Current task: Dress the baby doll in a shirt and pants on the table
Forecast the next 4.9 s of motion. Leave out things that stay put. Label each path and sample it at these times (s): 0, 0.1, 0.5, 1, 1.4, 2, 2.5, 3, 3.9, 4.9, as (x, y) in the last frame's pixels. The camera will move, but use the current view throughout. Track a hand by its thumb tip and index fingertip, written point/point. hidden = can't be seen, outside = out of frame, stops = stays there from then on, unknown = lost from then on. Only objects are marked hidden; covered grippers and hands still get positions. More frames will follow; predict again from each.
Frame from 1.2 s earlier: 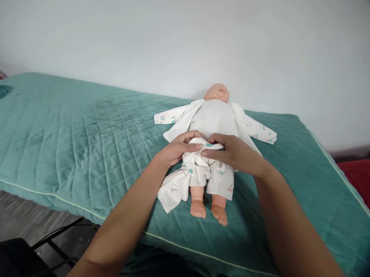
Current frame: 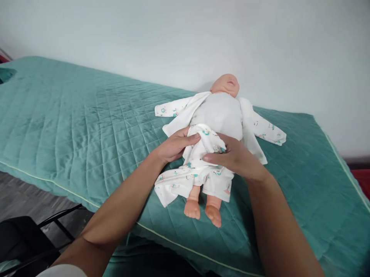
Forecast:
white patterned baby pants: (199, 163) (200, 163) (206, 164) (202, 163) (207, 165) (208, 196) (208, 214) (200, 209) (198, 198) (197, 165)
left hand: (203, 136)/(206, 138) (203, 135)/(205, 137) (209, 159)/(209, 153) (202, 134)/(206, 140) (205, 149)/(210, 144) (206, 187)/(213, 185) (193, 224)/(193, 211) (179, 210)/(179, 206) (173, 167)/(176, 167) (191, 128)/(189, 126)
right hand: (201, 153)/(203, 147) (198, 158)/(199, 153) (220, 139)/(220, 134) (202, 160)/(200, 150) (214, 151)/(208, 136) (209, 166)/(205, 164) (205, 179)/(204, 180) (200, 179)/(204, 180) (199, 183)/(197, 171) (203, 150)/(201, 146)

